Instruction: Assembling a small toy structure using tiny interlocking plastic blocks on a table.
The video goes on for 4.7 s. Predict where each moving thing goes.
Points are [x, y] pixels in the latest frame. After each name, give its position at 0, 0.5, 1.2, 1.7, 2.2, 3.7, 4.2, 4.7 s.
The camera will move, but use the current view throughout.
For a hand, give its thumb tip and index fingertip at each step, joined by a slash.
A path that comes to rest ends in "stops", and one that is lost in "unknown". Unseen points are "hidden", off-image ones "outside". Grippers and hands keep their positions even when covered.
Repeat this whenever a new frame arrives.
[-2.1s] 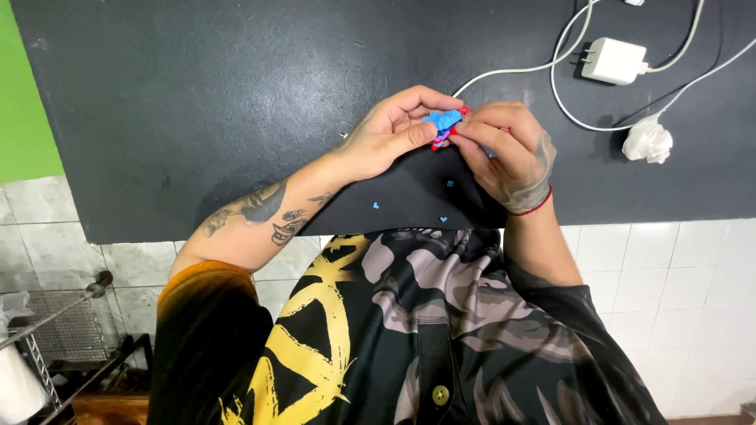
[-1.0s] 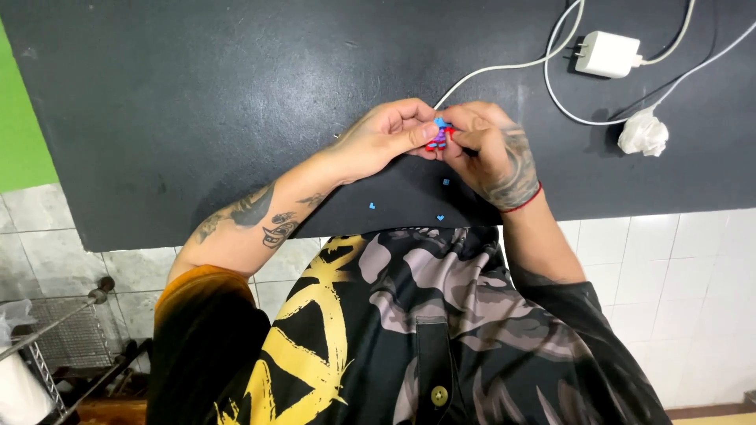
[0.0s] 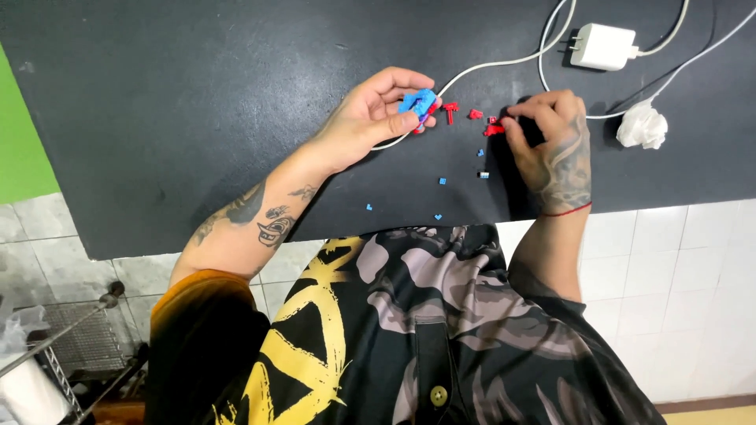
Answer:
blue and purple block structure: [419, 106] [411, 100] [412, 98] [418, 110] [412, 109] [366, 55] [366, 55] [370, 64]
left hand: [418, 119]/[431, 88] [406, 107]/[423, 80] [412, 113]/[420, 78] [419, 136]/[427, 92] [419, 136]/[420, 92] [394, 94]/[360, 32] [342, 88]/[375, 23] [364, 85]/[380, 48]
right hand: [507, 119]/[512, 112] [463, 117]/[467, 99] [587, 114]/[582, 121] [567, 124]/[567, 113] [550, 111]/[547, 112] [541, 120]/[537, 119] [539, 121]/[538, 121] [520, 144]/[516, 139]

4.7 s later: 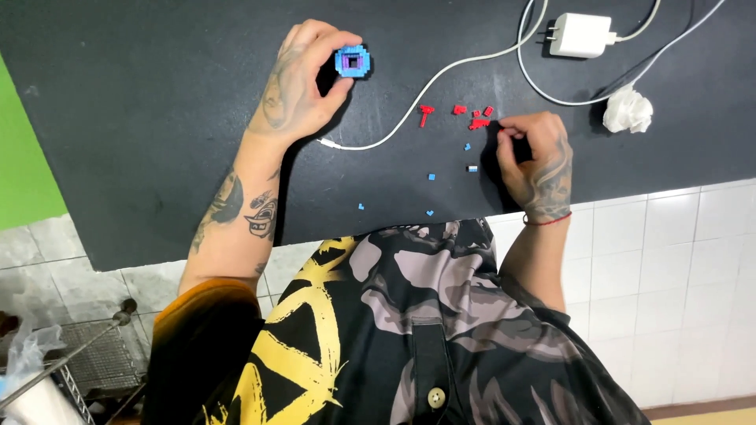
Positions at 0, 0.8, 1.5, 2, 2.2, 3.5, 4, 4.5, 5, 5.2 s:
blue and purple block structure: [352, 61] [375, 98] [370, 87] [370, 87] [370, 87] [375, 88] [384, 98] [379, 117] stops
chunky red block piece: [426, 111] [437, 112] [423, 146] [434, 137] [437, 142] [437, 133] [447, 117] [429, 121] stops
thin red block strip: [423, 120] hidden hidden [409, 144] [404, 133] hidden hidden [326, 93] stops
left hand: [347, 82]/[359, 44] [388, 112]/[383, 94] [412, 142]/[411, 133] [405, 139]/[407, 136] [395, 127]/[393, 121] [374, 122]/[380, 68] [386, 110]/[391, 79] [375, 134]/[395, 100] [375, 127]/[390, 96] [372, 137]/[388, 99]
right hand: [507, 132]/[503, 127] [434, 117]/[434, 106] [417, 146]/[418, 145] [432, 129]/[425, 139] [439, 134]/[426, 138] [443, 150]/[434, 122] [440, 122]/[435, 114] [423, 128]/[421, 115] [432, 131]/[428, 122] [427, 128]/[424, 121]

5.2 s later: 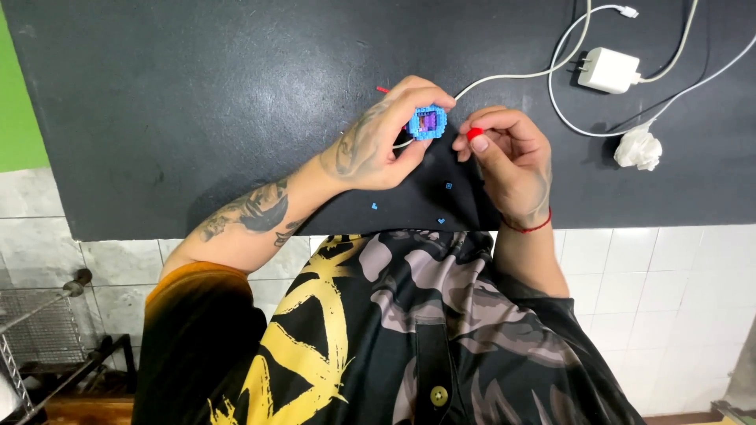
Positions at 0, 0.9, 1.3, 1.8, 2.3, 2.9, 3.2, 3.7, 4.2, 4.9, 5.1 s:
blue and purple block structure: [426, 122] [438, 131] [437, 126] [439, 123] [422, 81] [452, 119] [445, 122] [445, 128] [448, 130] [452, 143] [453, 145]
chunky red block piece: [475, 133] [471, 143] [479, 138] [480, 137] [481, 133] [482, 129] [483, 127] [492, 140] [498, 146] stops
left hand: [420, 140]/[450, 104] [445, 151]/[461, 110] [445, 147]/[463, 105] [449, 139]/[454, 97] [413, 91]/[431, 72] [449, 118]/[465, 102] [453, 130]/[462, 102] [460, 149]/[456, 101] [463, 149]/[465, 102] [461, 150]/[471, 124] [462, 151]/[473, 128]
right hand: [475, 139]/[473, 131] [470, 153]/[476, 135] [479, 145]/[483, 132] [481, 134]/[476, 131] [400, 60]/[405, 58] [458, 107]/[463, 102] [456, 116]/[466, 113] [463, 133]/[473, 125] [454, 140]/[465, 132] [462, 142]/[474, 115] [463, 145]/[474, 112]

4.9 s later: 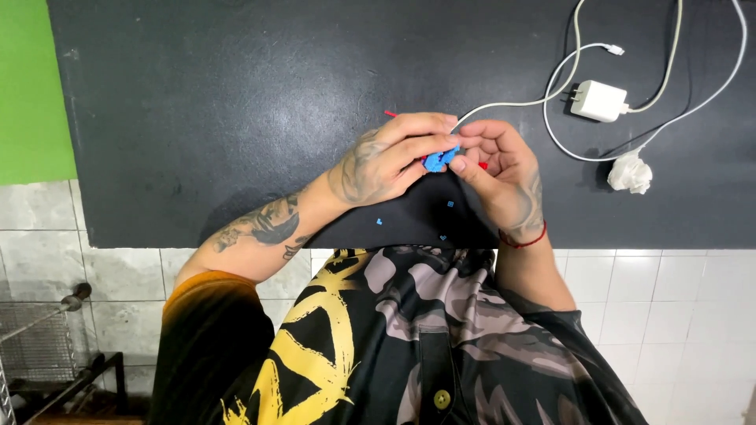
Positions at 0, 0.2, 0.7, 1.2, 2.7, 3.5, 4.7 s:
blue and purple block structure: [439, 158] [440, 160] [434, 139] [428, 128] [440, 131] [441, 141] [417, 141]
chunky red block piece: [483, 165] [483, 167] [492, 162] [501, 157] [504, 150] hidden [541, 175]
small red block piece: hidden hidden hidden [487, 145] [487, 145] [492, 143] [453, 155]
left hand: [446, 164]/[455, 139] [448, 165]/[457, 143] [448, 164]/[444, 113] [441, 147]/[432, 114] [444, 156]/[456, 116] [451, 169]/[456, 118] [448, 161]/[448, 150]
right hand: [450, 158]/[461, 134] [451, 161]/[462, 131] [483, 153]/[471, 123] [554, 167]/[538, 138] [514, 150]/[511, 143] [494, 149]/[500, 143] [451, 159]/[454, 151]

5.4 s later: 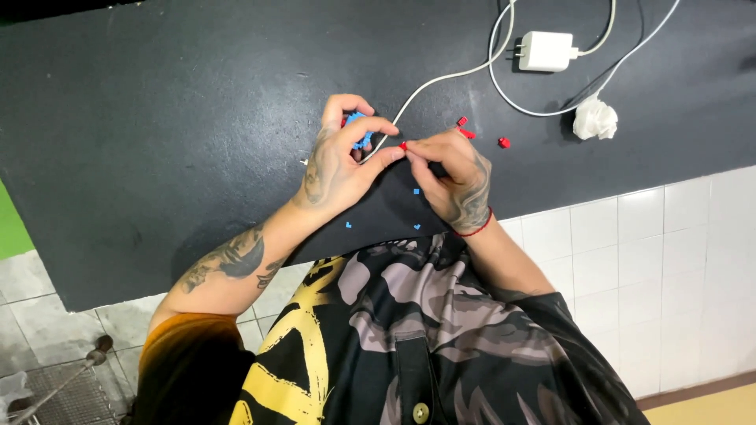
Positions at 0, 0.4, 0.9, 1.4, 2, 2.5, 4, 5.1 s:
blue and purple block structure: [358, 131] [365, 140] [367, 138] [391, 145] [400, 159] [403, 164] [405, 164] [399, 128]
small red block piece: [404, 146] [401, 149] [421, 132] [418, 152] [417, 159] [421, 165] hidden [414, 133]
left hand: [400, 151]/[392, 133] [399, 150]/[396, 144] [397, 151]/[393, 149] [391, 158]/[416, 122] [411, 175]/[414, 120] [412, 179]/[411, 125] [418, 181]/[406, 128] [404, 151]/[400, 109]
right hand: [411, 151]/[409, 146] [409, 155]/[407, 153] [428, 139]/[424, 138] [423, 156]/[423, 143] [416, 163]/[423, 133] [415, 167]/[421, 138] [421, 155]/[408, 144] [473, 174]/[473, 174]

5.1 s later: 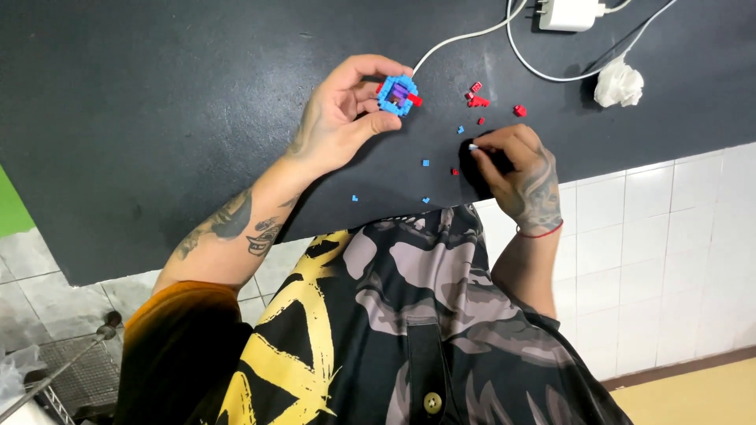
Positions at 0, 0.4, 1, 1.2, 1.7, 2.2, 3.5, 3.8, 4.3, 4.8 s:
blue and purple block structure: [398, 94] [399, 105] [388, 121] [382, 128] [371, 146] [371, 138] [364, 140] [355, 131] hidden hidden
small red block piece: [415, 100] [417, 107] [399, 129] [389, 140] hidden hidden hidden hidden hidden hidden
long red block piece: [477, 102] [477, 102] [477, 102] [466, 101] [416, 134] [406, 133] [431, 109] stops
left hand: [403, 121]/[399, 73] [410, 128]/[400, 90] [383, 135]/[410, 110] [380, 138]/[410, 122] [413, 135]/[419, 127] [400, 130]/[400, 132] [404, 138]/[403, 138] [399, 130]/[400, 123] [393, 136]/[395, 133] [389, 134]/[384, 136]
right hand: [476, 147]/[477, 147] [468, 152]/[470, 138] [485, 119]/[484, 112] [473, 105]/[472, 101] [422, 135]/[422, 133] [419, 137]/[418, 135] [412, 141]/[410, 142] [424, 134]/[421, 129] [478, 90]/[473, 89] [474, 94]/[472, 87]

